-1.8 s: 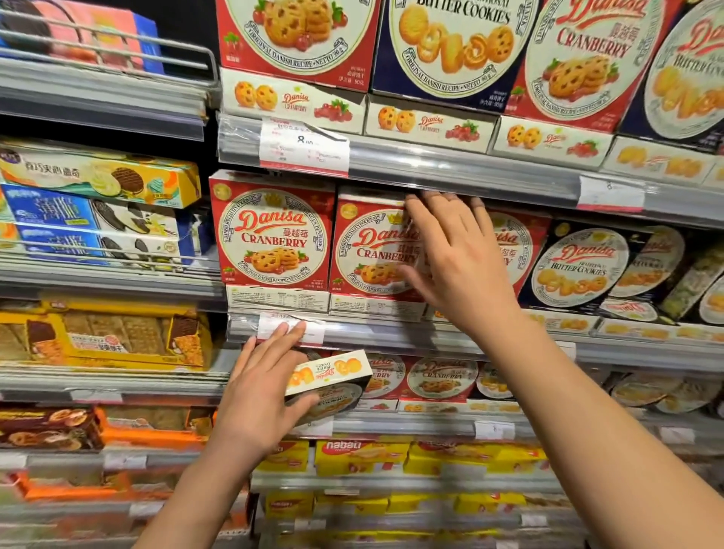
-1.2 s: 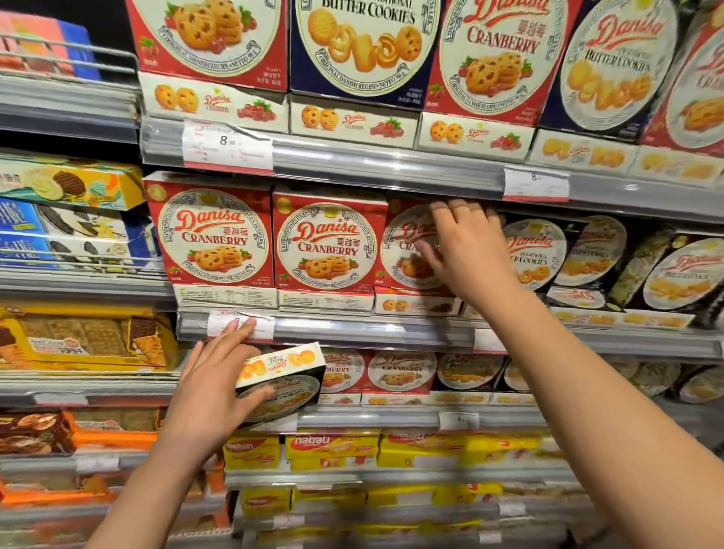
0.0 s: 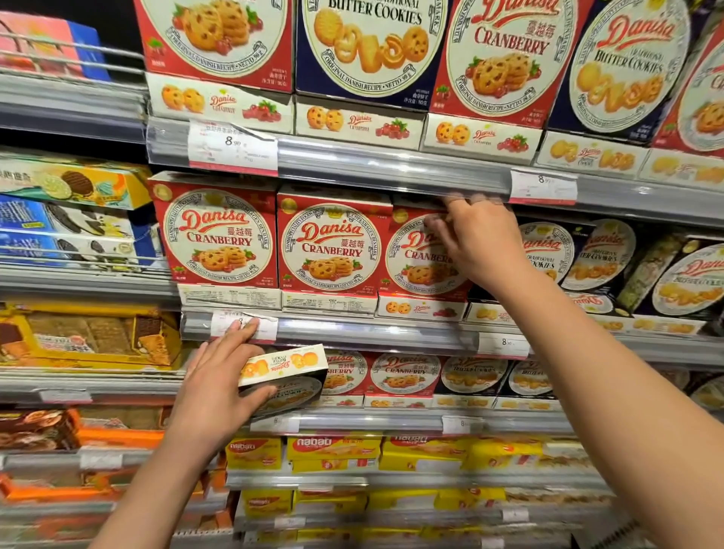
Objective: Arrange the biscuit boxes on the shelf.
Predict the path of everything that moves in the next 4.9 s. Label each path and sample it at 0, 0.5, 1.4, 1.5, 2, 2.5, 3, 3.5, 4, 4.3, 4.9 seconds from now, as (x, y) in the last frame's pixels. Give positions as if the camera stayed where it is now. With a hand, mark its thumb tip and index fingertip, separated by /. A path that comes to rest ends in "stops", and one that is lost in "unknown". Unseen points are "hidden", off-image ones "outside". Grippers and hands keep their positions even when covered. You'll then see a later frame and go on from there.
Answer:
navy Danisa butter cookies box: (283, 380) (301, 389) (584, 384) (624, 358) (642, 283) (619, 276) (610, 270) (615, 271) (617, 276) stops
red Danisa cranberry box: (427, 251) (443, 254) stops
left hand: (276, 391)/(265, 355) (291, 401)/(280, 368) (552, 389)/(525, 355) (541, 392)/(502, 352) (514, 404)/(487, 349) (500, 412)/(485, 351) (504, 412)/(488, 350) (530, 398)/(498, 351) (599, 262)/(581, 207) (564, 263)/(561, 197) (551, 268)/(560, 198)
right hand: (431, 216)/(449, 202) (440, 289)/(438, 257) (633, 380)/(612, 342) (673, 356)/(653, 317) (682, 284)/(680, 243) (640, 293)/(664, 237) (627, 282)/(650, 227) (645, 282)/(663, 228) outside outside outside

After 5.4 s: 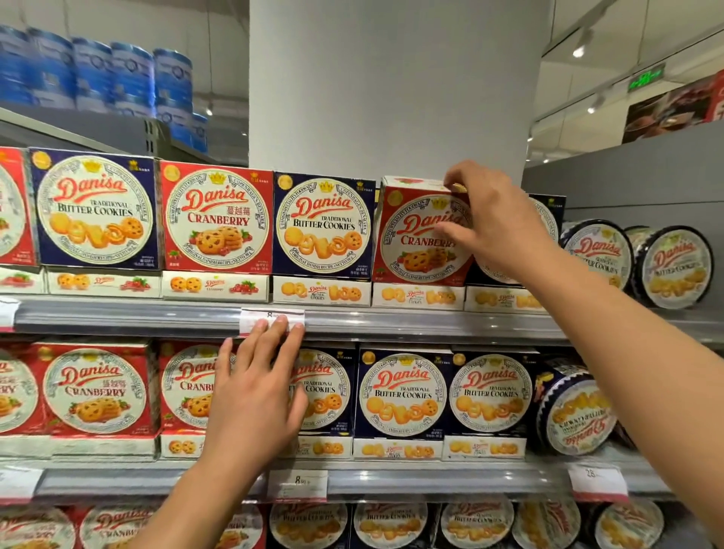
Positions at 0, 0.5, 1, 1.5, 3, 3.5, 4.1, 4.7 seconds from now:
red Danisa cranberry box: (425, 232) (374, 310) (203, 348) (118, 379) (236, 373) (321, 372) stops
navy Danisa butter cookies box: (95, 208) (95, 208) (95, 208) (112, 213) (284, 188) (443, 217) (435, 232) (429, 232)
left hand: (304, 387)/(295, 329) (261, 305)/(257, 258) (129, 351)/(129, 302) (41, 377)/(68, 327) (169, 370)/(175, 333) (289, 369)/(291, 331) (286, 374)/(285, 338) (286, 373)/(285, 339)
right hand: (434, 230)/(449, 184) (366, 281)/(358, 230) (121, 297)/(132, 259) (91, 206)/(99, 135) (286, 174)/(266, 108) (461, 206)/(451, 150) (444, 226)/(450, 182) (425, 245)/(426, 178)

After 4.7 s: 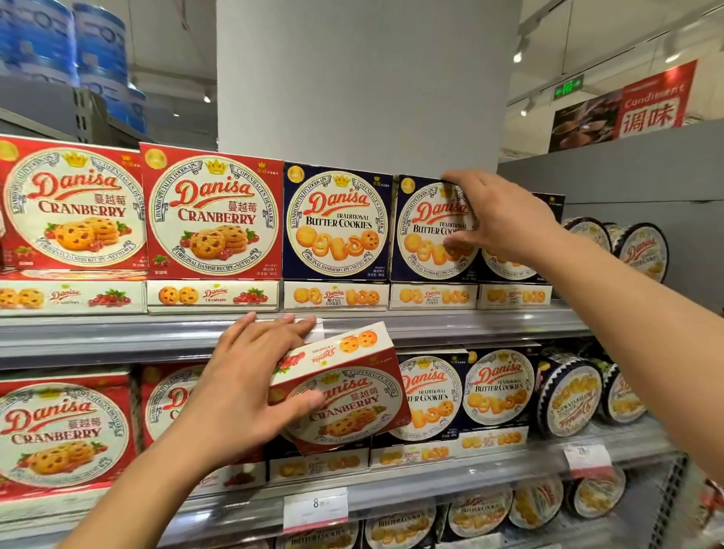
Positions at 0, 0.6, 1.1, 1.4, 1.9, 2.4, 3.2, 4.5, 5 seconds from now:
red Danisa cranberry box: (342, 388) (340, 389) (337, 389) (339, 388) (340, 390) (325, 386) (125, 208) (151, 212) (144, 211)
navy Danisa butter cookies box: (517, 255) (517, 255) (518, 238) stops
left hand: (324, 393)/(310, 352) (326, 394)/(311, 352) (325, 394)/(310, 353) (325, 394)/(310, 354) (324, 394)/(311, 350) (278, 389)/(263, 332) outside outside outside
right hand: (445, 243)/(446, 174) (440, 243)/(443, 176) (488, 200)/(490, 186) (493, 209)/(492, 189) (486, 210)/(487, 173) (278, 380)/(258, 321) outside/(4, 114) (59, 216)/(40, 121) (35, 215)/(30, 119)

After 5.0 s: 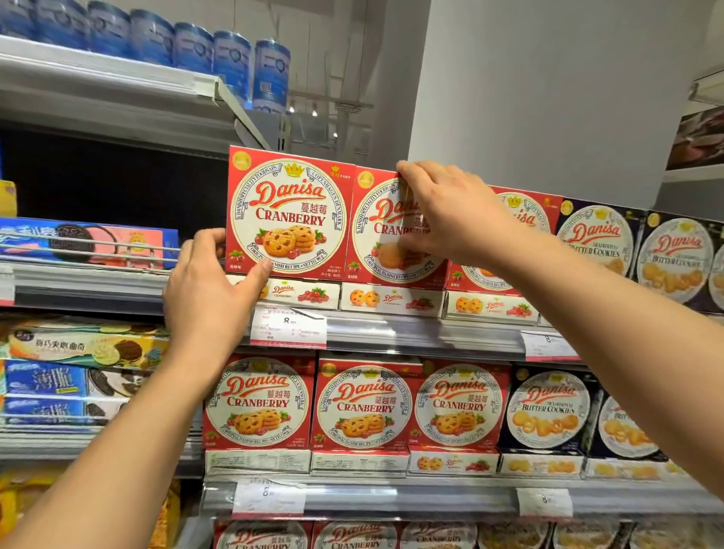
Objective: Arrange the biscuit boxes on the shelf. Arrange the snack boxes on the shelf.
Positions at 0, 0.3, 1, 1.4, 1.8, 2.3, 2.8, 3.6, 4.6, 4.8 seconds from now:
yellow sandwich cookie box: (85, 344) (85, 344) (85, 344) (85, 344) (85, 344) (85, 344) (82, 343) (19, 373) outside outside
left hand: (271, 260)/(227, 238) (262, 269)/(226, 235) (130, 510)/(127, 470) outside outside outside outside outside outside outside
right hand: (396, 237)/(401, 164) (398, 218)/(402, 168) (291, 430)/(292, 380) outside/(171, 540) outside (111, 402)/(155, 358) (132, 353)/(176, 327) (42, 433)/(103, 402) (30, 429)/(69, 385) outside/(87, 360)

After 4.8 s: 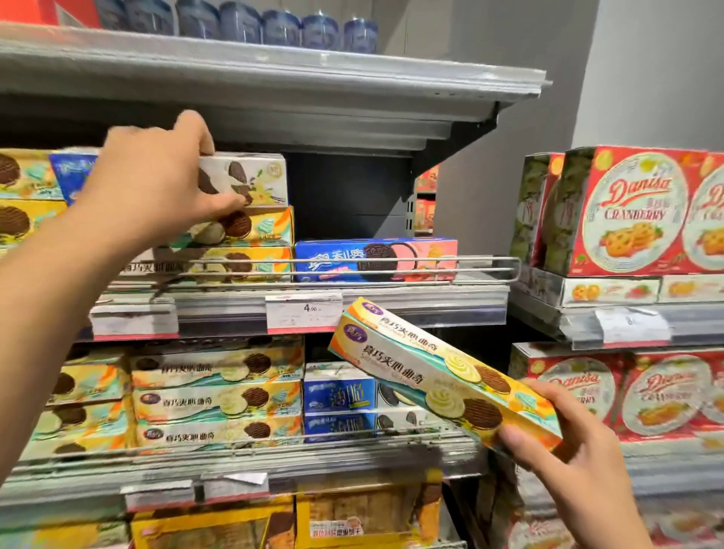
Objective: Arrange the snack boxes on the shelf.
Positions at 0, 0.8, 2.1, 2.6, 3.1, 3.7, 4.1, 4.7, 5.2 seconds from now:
yellow sandwich cookie box: (446, 376) (343, 234) (205, 182) (192, 179) stops
blue and white Oreo Thins box: (187, 181) (185, 330) (184, 328) (175, 321) (262, 416) (362, 458) (356, 429) (390, 357) (378, 355)
left hand: (247, 200)/(204, 152) (182, 370)/(169, 319) (179, 361)/(164, 317) (170, 357)/(159, 316) (249, 462)/(241, 393) (277, 506)/(260, 435) (273, 458)/(260, 439) (334, 392)/(305, 349) (324, 399)/(304, 363)
right hand: (517, 449)/(514, 381) (387, 297)/(418, 252) (265, 208)/(276, 175) (255, 206)/(291, 156) (274, 459)/(290, 377) (431, 462)/(434, 423) (425, 440)/(438, 409) (436, 368)/(462, 350) (433, 377)/(447, 355)

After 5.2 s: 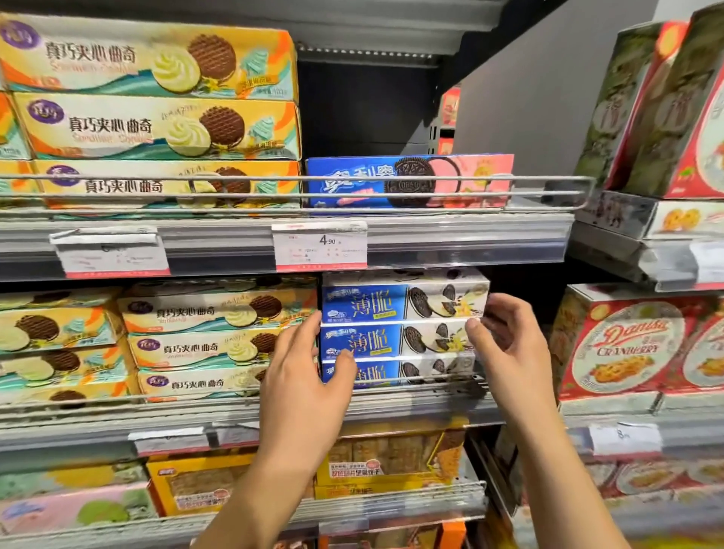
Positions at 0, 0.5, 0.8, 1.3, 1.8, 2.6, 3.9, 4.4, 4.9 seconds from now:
left hand: (345, 347)/(320, 306) (346, 342)/(321, 302) (361, 345)/(323, 300) (356, 346)/(328, 301) (351, 352)/(325, 307) (354, 384)/(327, 357) (160, 448)/(154, 404) outside outside
right hand: (469, 323)/(485, 299) (467, 323)/(478, 288) (468, 326)/(484, 286) (476, 332)/(487, 293) (482, 344)/(488, 305) (468, 365)/(473, 345) (306, 450)/(313, 390) (251, 454)/(268, 387) (246, 469)/(265, 391)

